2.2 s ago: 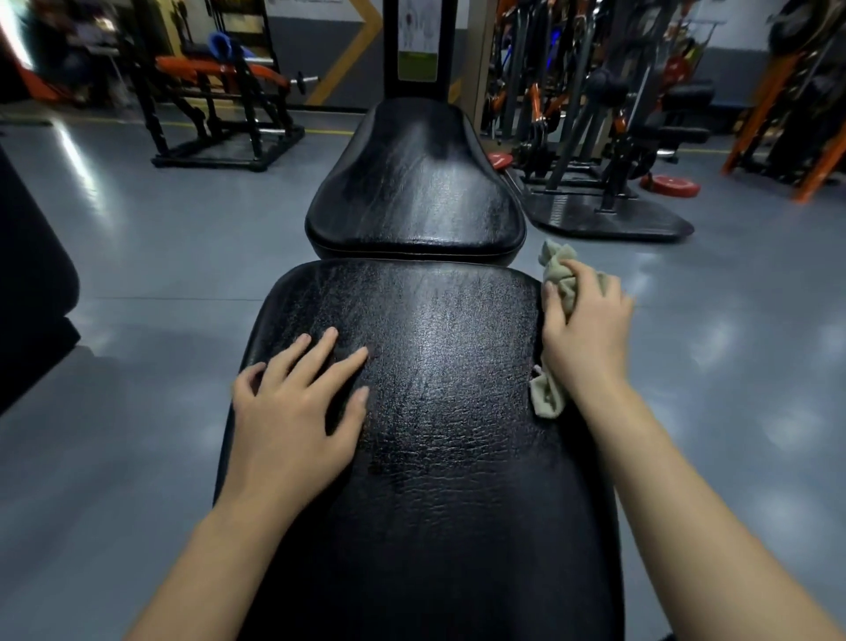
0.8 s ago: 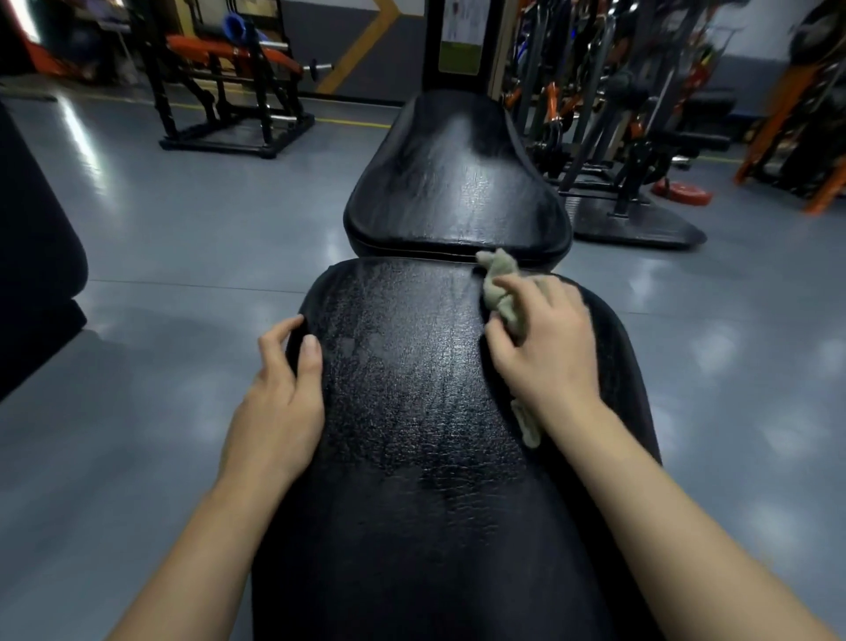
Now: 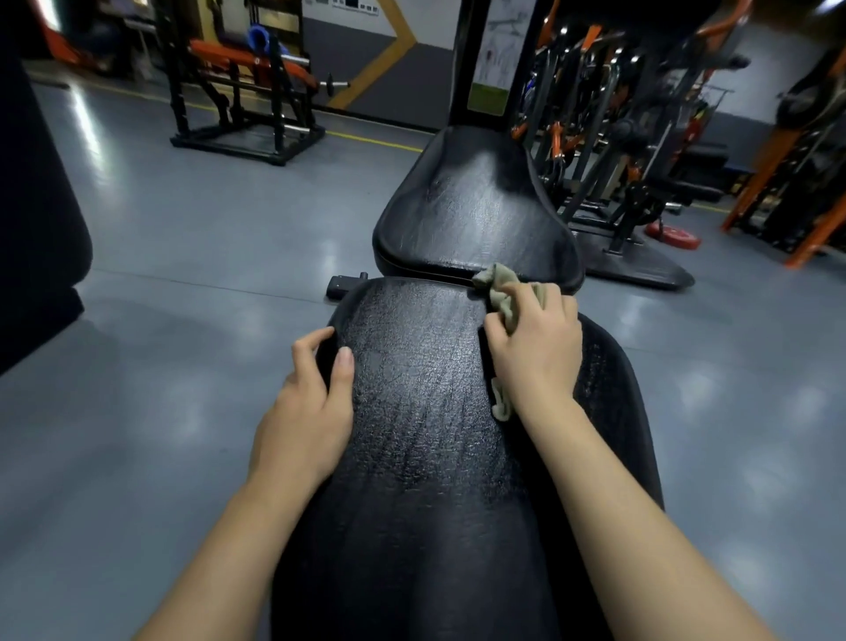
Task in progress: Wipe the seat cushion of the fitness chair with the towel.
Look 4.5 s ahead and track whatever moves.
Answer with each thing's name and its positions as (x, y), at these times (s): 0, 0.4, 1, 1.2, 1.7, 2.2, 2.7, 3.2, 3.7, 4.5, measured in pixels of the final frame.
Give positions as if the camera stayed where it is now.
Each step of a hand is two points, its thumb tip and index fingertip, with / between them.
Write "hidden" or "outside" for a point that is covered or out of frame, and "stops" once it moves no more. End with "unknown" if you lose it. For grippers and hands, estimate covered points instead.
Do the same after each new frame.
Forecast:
pale green towel: (502, 299) (467, 373) (453, 380) (420, 417) (429, 265) (407, 367) (375, 339) (368, 273) (361, 360) (344, 377)
left hand: (344, 353)/(331, 336) (355, 361)/(330, 335) (361, 361)/(333, 333) (341, 334)/(319, 328) (319, 347)/(317, 379) (321, 341)/(324, 378) (304, 345)/(317, 390) (311, 341)/(330, 372) (287, 348)/(307, 378) (280, 426)/(297, 431)
right hand: (495, 315)/(507, 296) (457, 385)/(463, 366) (449, 393)/(446, 374) (412, 435)/(414, 409) (421, 257)/(437, 253) (399, 377)/(406, 369) (373, 350)/(380, 332) (358, 273)/(370, 276) (351, 372)/(358, 363) (344, 398)/(347, 373)

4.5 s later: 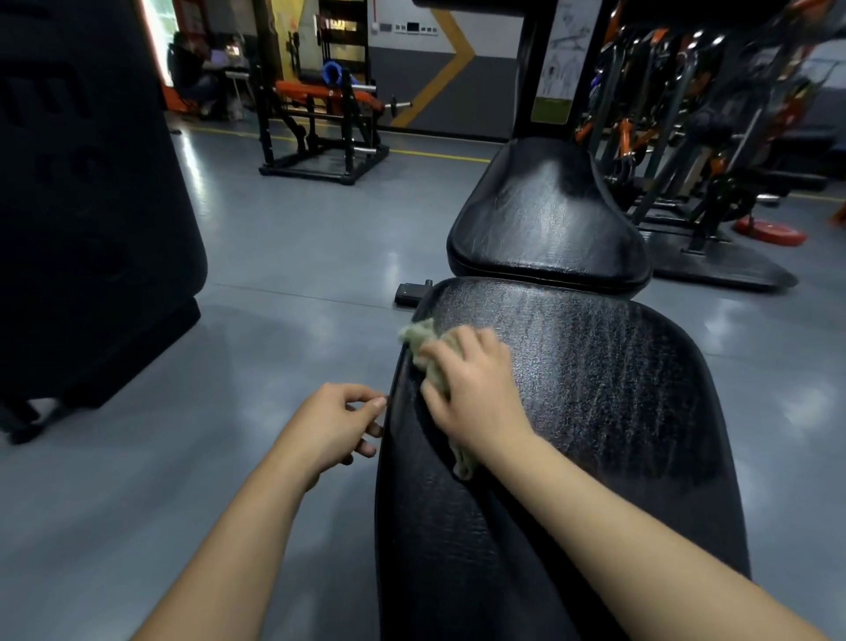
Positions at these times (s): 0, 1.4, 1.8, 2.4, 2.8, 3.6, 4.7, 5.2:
pale green towel: (428, 359) (436, 289) (407, 389) (391, 392) (641, 430) (448, 349) (455, 302) (613, 317)
left hand: (377, 399)/(389, 405) (344, 384)/(371, 371) (334, 368)/(363, 360) (315, 374)/(341, 361) (447, 388)/(429, 364) (362, 325)/(389, 329) (413, 357)/(404, 330) (430, 357)/(402, 333)
right hand: (429, 376)/(431, 357) (427, 297)/(440, 293) (397, 439)/(413, 365) (389, 425)/(409, 396) (632, 442)/(658, 437) (440, 367)/(468, 359) (444, 314)/(453, 290) (607, 327)/(613, 317)

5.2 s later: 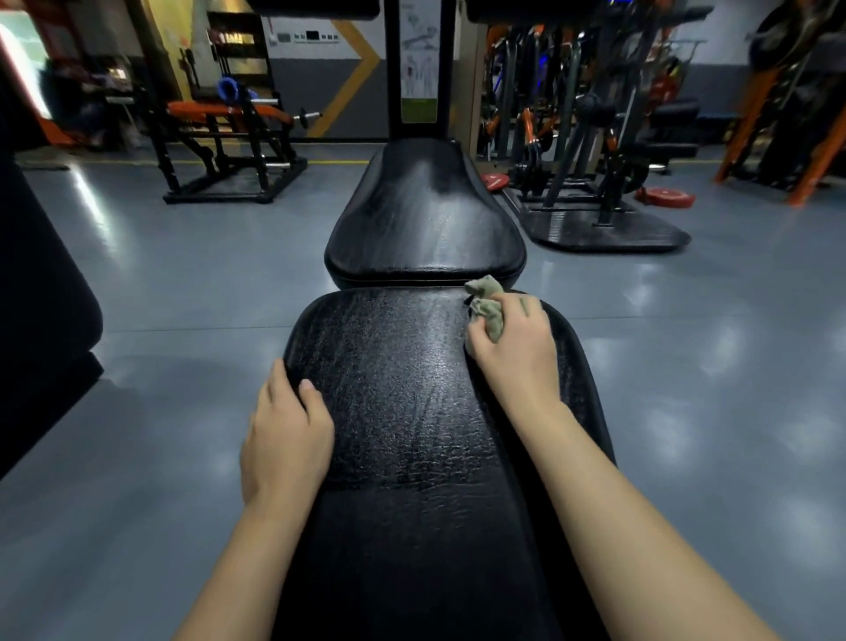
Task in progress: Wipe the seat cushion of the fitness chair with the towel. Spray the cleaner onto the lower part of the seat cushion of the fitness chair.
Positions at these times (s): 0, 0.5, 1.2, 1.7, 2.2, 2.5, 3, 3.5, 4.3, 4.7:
pale green towel: (486, 309) (547, 341) (578, 367) (580, 370) (579, 370) (576, 366) (563, 355) (401, 380) (386, 426) (425, 431)
green spray bottle: hidden hidden (606, 557) (606, 557) (606, 573) (629, 529) (698, 445) (688, 549) outside (737, 605)
left hand: (304, 384)/(277, 362) (382, 376)/(356, 348) (575, 413)/(584, 349) (572, 411)/(566, 356) (577, 416)/(565, 356) (572, 413)/(559, 355) (553, 389)/(531, 353) (416, 411)/(376, 388) (398, 456)/(356, 422) (429, 463)/(391, 422)
right hand: (481, 320)/(487, 310) (538, 352)/(548, 339) (609, 357)/(590, 329) (567, 529)/(576, 536) (575, 546)/(574, 547) (594, 507)/(596, 508) (682, 372)/(672, 404) (589, 468)/(556, 411) (624, 634)/outside (651, 503)/(639, 521)

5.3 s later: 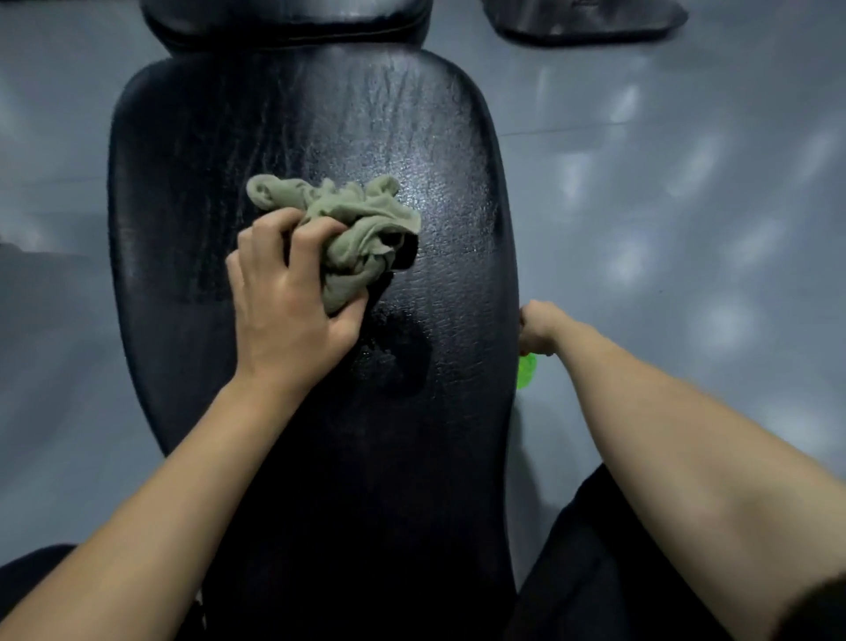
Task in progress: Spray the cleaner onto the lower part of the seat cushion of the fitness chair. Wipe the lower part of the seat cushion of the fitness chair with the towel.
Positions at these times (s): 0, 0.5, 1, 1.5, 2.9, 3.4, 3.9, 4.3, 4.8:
pale green towel: (352, 231) (354, 231) (356, 232) (343, 223) (509, 347) (493, 253) (482, 294) (469, 412) (474, 228)
green spray bottle: (526, 366) (517, 406) (511, 427) hidden hidden hidden hidden hidden hidden
left hand: (359, 285)/(326, 225) (352, 283)/(324, 225) (356, 285)/(326, 228) (345, 264)/(327, 206) (368, 277)/(369, 254) (316, 274)/(323, 245) (329, 280)/(335, 259) (333, 274)/(337, 262) (301, 291)/(316, 257)
right hand: (523, 343)/(525, 345) (514, 387)/(513, 378) (534, 382)/(523, 376) (385, 200)/(423, 85) (507, 352)/(508, 311) (483, 260)/(499, 226) (476, 283)/(493, 287) (447, 431)/(479, 432) (460, 214)/(492, 198)

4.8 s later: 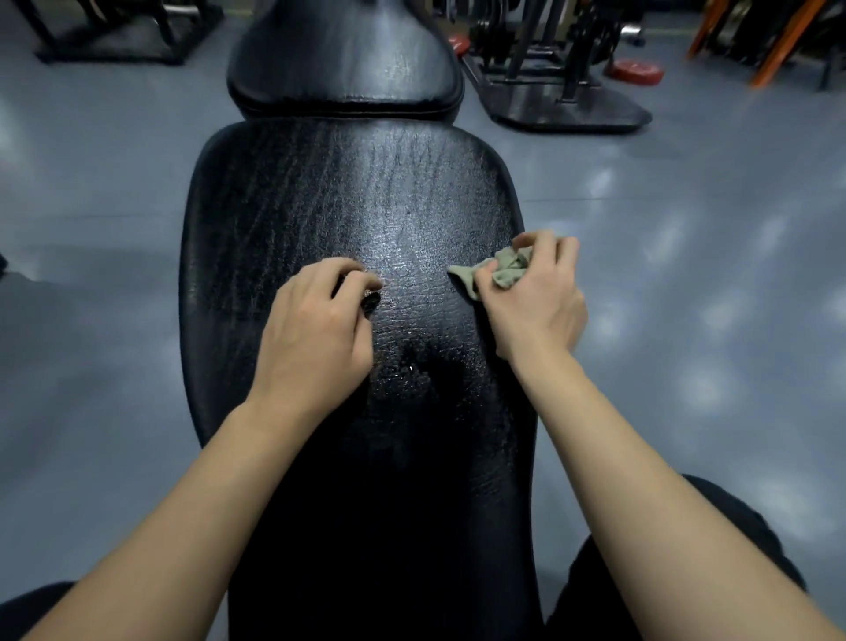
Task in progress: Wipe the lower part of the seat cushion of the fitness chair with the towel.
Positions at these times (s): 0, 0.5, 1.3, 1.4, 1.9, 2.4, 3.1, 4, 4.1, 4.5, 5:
pale green towel: (502, 271) (511, 418) (479, 275) (480, 279) (470, 374) (453, 437) (458, 442) (444, 338) (443, 354) (433, 497) (435, 355)
left hand: (356, 314)/(367, 287) (369, 328)/(386, 295) (312, 298)/(298, 252) (278, 290)/(233, 251) (206, 291)/(157, 297) (209, 289)/(222, 338) (211, 291)/(224, 337) (174, 312)/(258, 334) (163, 318)/(254, 336) (168, 322)/(250, 340) (179, 327)/(261, 344)
right hand: (492, 258)/(518, 247) (495, 412)/(511, 396) (469, 257)/(482, 253) (470, 261)/(483, 258) (462, 368)/(484, 354) (439, 415)/(463, 403) (451, 432)/(471, 414) (434, 327)/(456, 312) (435, 346)/(454, 332) (414, 505)/(440, 465) (427, 337)/(448, 325)

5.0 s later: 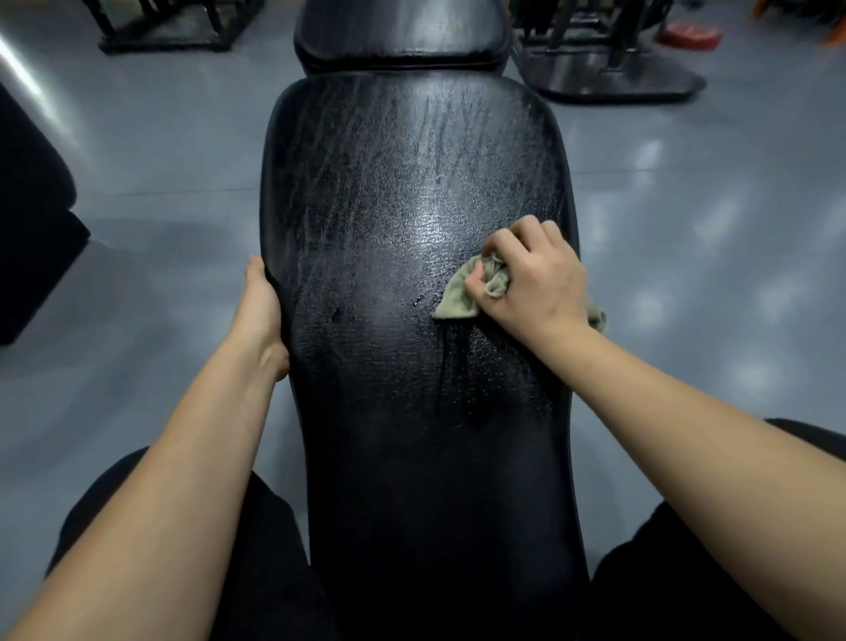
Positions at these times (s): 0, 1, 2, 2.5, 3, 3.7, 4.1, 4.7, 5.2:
pale green towel: (484, 283) (484, 215) (485, 233) (469, 251) (504, 439) (514, 258) (481, 247) (496, 425) (444, 302)
left hand: (265, 251)/(330, 271) (275, 248)/(318, 259) (268, 255)/(307, 265) (270, 254)/(307, 261) (264, 251)/(310, 263) (262, 256)/(316, 260) (262, 258)/(313, 264) (266, 258)/(317, 265) (266, 256)/(308, 264)
right hand: (477, 265)/(497, 256) (472, 207)/(494, 200) (471, 226)/(494, 213) (458, 246)/(476, 230) (488, 421)/(511, 411) (507, 246)/(528, 238) (472, 238)/(495, 227) (476, 413)/(504, 399) (431, 288)/(455, 279)

